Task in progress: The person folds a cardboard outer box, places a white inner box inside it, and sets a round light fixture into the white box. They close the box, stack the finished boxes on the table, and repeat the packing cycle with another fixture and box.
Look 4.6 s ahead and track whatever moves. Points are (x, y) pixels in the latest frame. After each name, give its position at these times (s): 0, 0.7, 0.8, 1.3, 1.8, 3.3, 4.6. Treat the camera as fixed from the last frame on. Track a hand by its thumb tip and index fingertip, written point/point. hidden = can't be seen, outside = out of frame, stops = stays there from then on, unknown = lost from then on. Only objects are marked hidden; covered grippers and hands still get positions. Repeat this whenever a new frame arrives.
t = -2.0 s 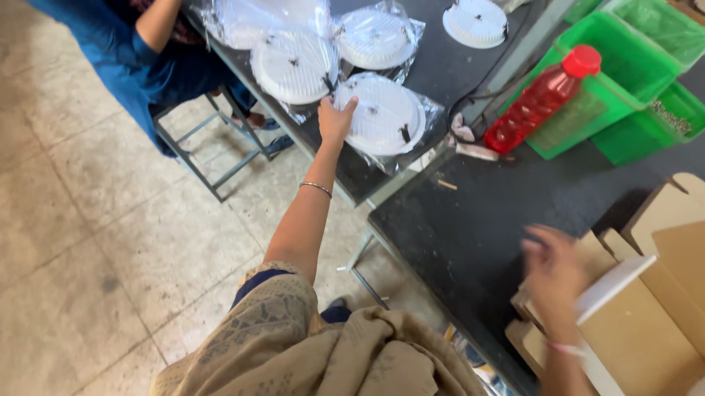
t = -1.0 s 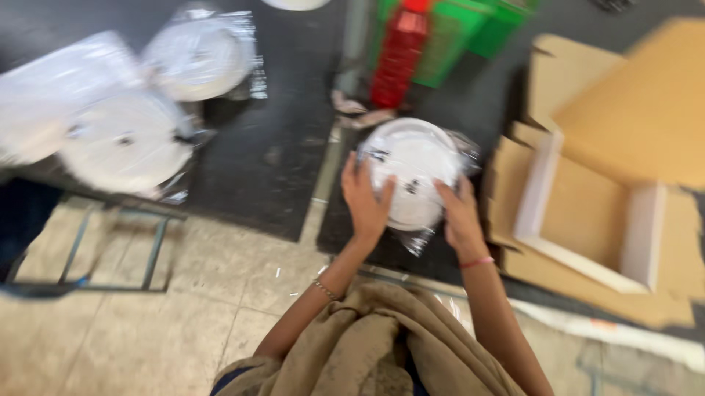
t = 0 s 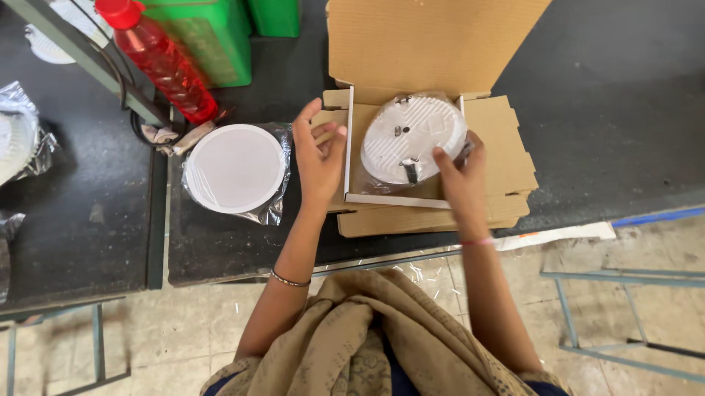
round white light fixture in plastic wrap: (413, 139) (399, 152) (399, 152) hidden hidden hidden hidden
white cardboard box with brown interior: (404, 148) (405, 143) (407, 144) (411, 156) (424, 144) (438, 71) (437, 74)
left hand: (343, 130)/(320, 104) (364, 18)/(349, 2) (367, 29)/outside (347, 193)/(353, 159) (358, 178)/(353, 127) outside (375, 68)/(368, 52)
right hand: (437, 153)/(460, 134) (493, 39)/(507, 23) (489, 55)/(503, 33) (471, 192)/(459, 158) (491, 176)/(502, 124) (539, 14)/(539, 2) (494, 81)/(517, 55)

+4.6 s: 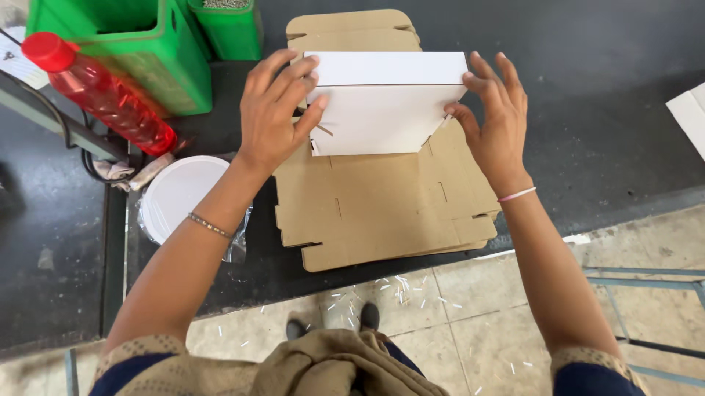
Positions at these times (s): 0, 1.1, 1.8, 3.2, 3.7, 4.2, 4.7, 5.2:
white cardboard box with brown interior: (386, 102) (387, 97) (422, 114) outside outside hidden hidden hidden
white cardboard box with brown interior: (380, 189) (380, 189) (380, 189) (380, 189) (380, 189) (380, 189) (386, 173) (376, 175)
left hand: (321, 98)/(311, 83) (345, 75)/(319, 46) (362, 129)/(358, 81) outside outside (328, 204)/(308, 178) (299, 229)/(273, 215) (308, 232)/(266, 217)
right hand: (449, 103)/(469, 78) (316, 190)/(331, 197) (411, 209)/(395, 195) (593, 313)/(581, 307) (568, 298)/(557, 293) (515, 227)/(506, 222) (437, 249)/(438, 240) (490, 184)/(501, 171)

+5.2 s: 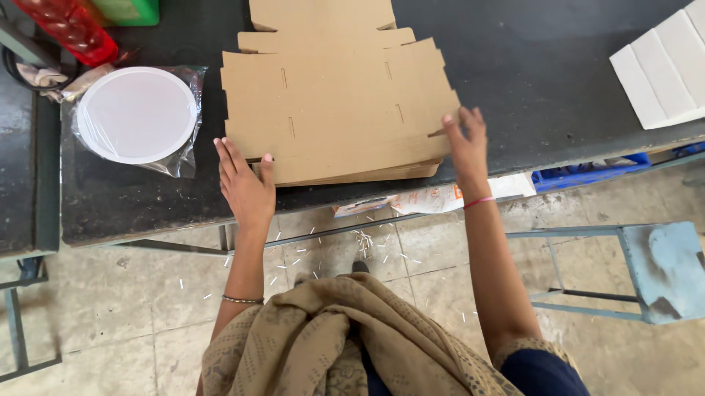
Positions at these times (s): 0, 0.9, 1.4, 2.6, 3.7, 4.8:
left hand: (269, 157)/(224, 140) (290, 161)/(286, 152) (324, 142)/(317, 134) (292, 34)/(291, 53) (319, 190)/(314, 160) (247, 30)/(284, 45)
right hand: (449, 115)/(461, 107) (421, 134)/(418, 119) (392, 117)/(375, 122) (350, 40)/(356, 53) (380, 207)/(379, 184) (386, 159)/(379, 153)

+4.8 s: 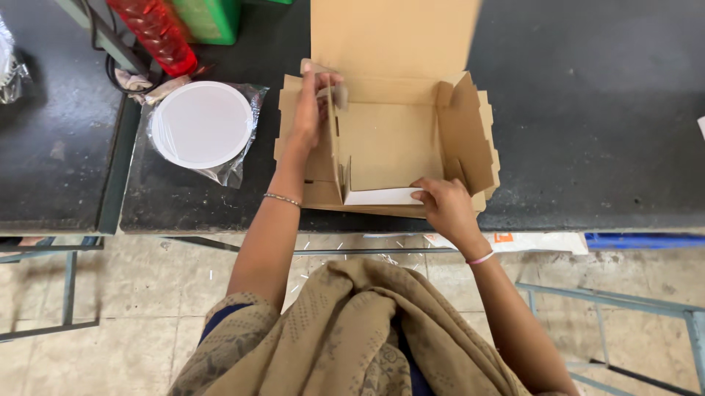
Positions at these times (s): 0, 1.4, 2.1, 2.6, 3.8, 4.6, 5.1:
white cardboard box with brown interior: (393, 141) (400, 145) (421, 118) (396, 157) (379, 130) (375, 126) (371, 122)
left hand: (309, 59)/(341, 74) (345, 116)/(324, 90) (411, 178)/(392, 164) (344, 112)/(345, 77) (397, 198)/(383, 193) (394, 179)/(385, 176) (433, 163)/(413, 152)
right hand: (423, 196)/(416, 190) (355, 197)/(365, 177) (405, 178)/(427, 176) (482, 168)/(464, 148) (457, 169)/(435, 163) (411, 183)/(412, 162) (426, 149)/(424, 135)

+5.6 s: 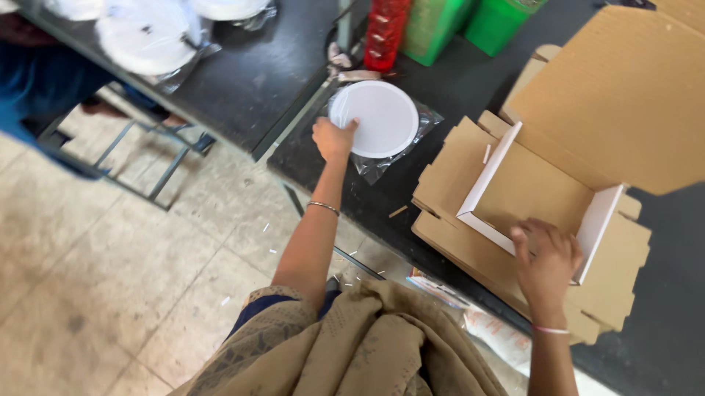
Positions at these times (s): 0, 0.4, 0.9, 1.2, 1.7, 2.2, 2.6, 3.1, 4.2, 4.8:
round white light fixture in plastic wrap: (374, 119) (458, 81) (535, 205) (524, 203) (524, 203) hidden hidden hidden hidden hidden
white cardboard box with brown interior: (536, 200) (536, 204) (534, 204) (534, 204) (534, 199) (522, 207) (532, 200) (601, 171) (611, 167) (597, 171)
left hand: (357, 118)/(322, 116) (421, 89)/(394, 80) (490, 188)/(502, 196) (562, 63)/(541, 27) (591, 75)/(595, 43) (470, 188)/(488, 173) (463, 220)/(491, 179) (585, 99)/(580, 85) (615, 65)/(610, 63) (572, 126)/(576, 104)
right hand: (517, 233)/(524, 227) (519, 242)/(527, 237) (608, 308)/(604, 305) (686, 223)/outside (688, 167)/outside (569, 275)/(574, 238) (537, 281)/(577, 243) outside outside (699, 224)/outside

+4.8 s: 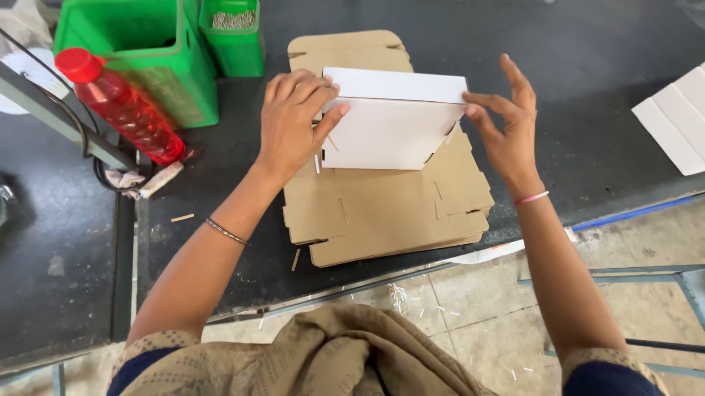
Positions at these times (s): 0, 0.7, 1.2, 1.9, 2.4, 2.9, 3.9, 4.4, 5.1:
white cardboard box with brown interior: (391, 118) (398, 117) (390, 121) (631, 110) (610, 151) (640, 149) (628, 141) stops
left hand: (345, 107)/(335, 90) (332, 96)/(334, 86) (347, 113)/(318, 76) (608, 147)/(623, 117) (570, 224)/(572, 166) (610, 197)/(573, 146) (587, 132)/(552, 107) (583, 160)/(552, 114) (591, 188)/(566, 136)
right hand: (467, 108)/(474, 94) (344, 150)/(354, 160) (340, 277)/(336, 278) (510, 294)/(502, 288) (570, 299)/(561, 297) (574, 277)/(569, 269) (632, 180)/(668, 186) (619, 184)/(649, 188) (627, 208)/(636, 195)

